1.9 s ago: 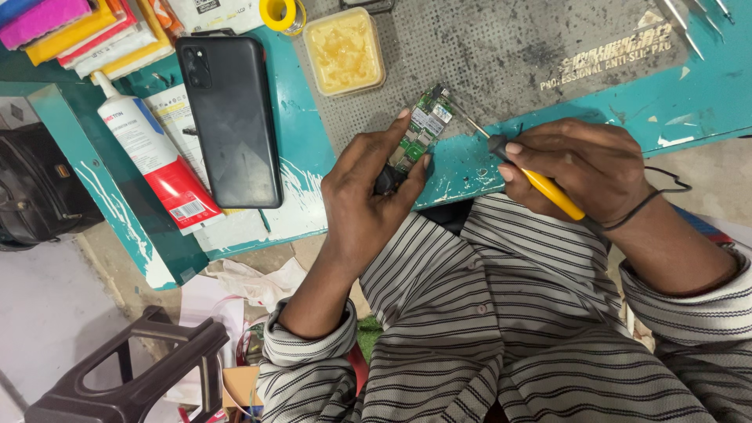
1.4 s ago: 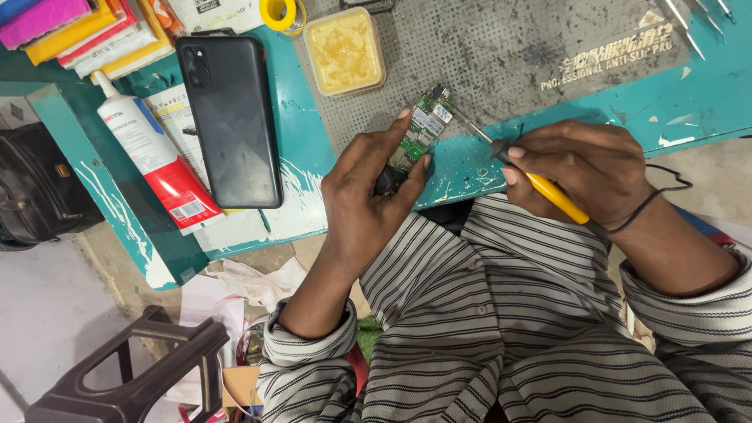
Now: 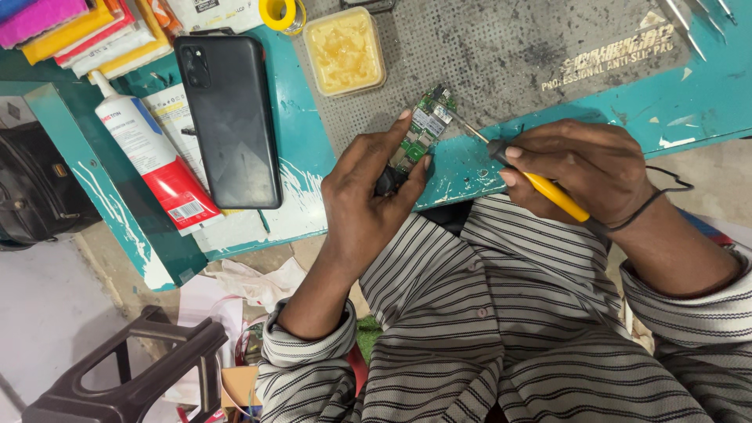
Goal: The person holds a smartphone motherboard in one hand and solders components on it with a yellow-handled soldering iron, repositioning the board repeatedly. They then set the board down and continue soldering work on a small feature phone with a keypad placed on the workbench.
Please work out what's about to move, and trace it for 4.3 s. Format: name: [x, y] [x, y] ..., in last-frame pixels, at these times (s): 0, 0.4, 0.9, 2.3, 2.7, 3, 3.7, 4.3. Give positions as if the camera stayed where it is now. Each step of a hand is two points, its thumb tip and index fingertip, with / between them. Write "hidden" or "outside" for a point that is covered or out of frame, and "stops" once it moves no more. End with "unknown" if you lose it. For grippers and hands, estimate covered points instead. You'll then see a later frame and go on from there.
yellow-handled soldering iron: [529, 175] [533, 178] [531, 177] [526, 181] [525, 183] [518, 191] stops
right hand: [503, 168]/[516, 157] [505, 159]/[519, 157] [506, 160]/[519, 158] [502, 163]/[513, 160] [503, 168]/[510, 162] [497, 182]/[506, 166] [497, 178]/[504, 165] [496, 174]/[506, 165]

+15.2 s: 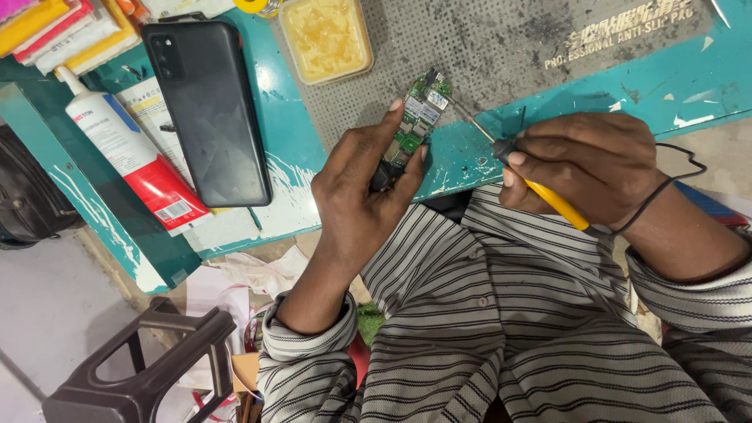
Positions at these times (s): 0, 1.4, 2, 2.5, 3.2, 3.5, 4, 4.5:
green phone circuit board: [414, 122] [413, 123] [417, 128] [419, 155] [398, 122] [368, 86] [382, 96] [386, 103]
yellow-handled soldering iron: [529, 182] [530, 182] [553, 179] [541, 219] [619, 155] [579, 145] [537, 140] [540, 152]
left hand: [420, 151]/[398, 106] [420, 153]/[397, 106] [422, 155]/[400, 111] [422, 178]/[394, 133] [408, 158]/[375, 98] [377, 117]/[332, 76] [390, 119]/[349, 89] [392, 127]/[353, 97]
right hand: [500, 159]/[514, 158] [504, 160]/[514, 158] [527, 154]/[545, 148] [513, 207]/[531, 190] [585, 156]/[628, 118] [529, 122]/[580, 113] [502, 132]/[533, 116] [505, 157]/[535, 133]

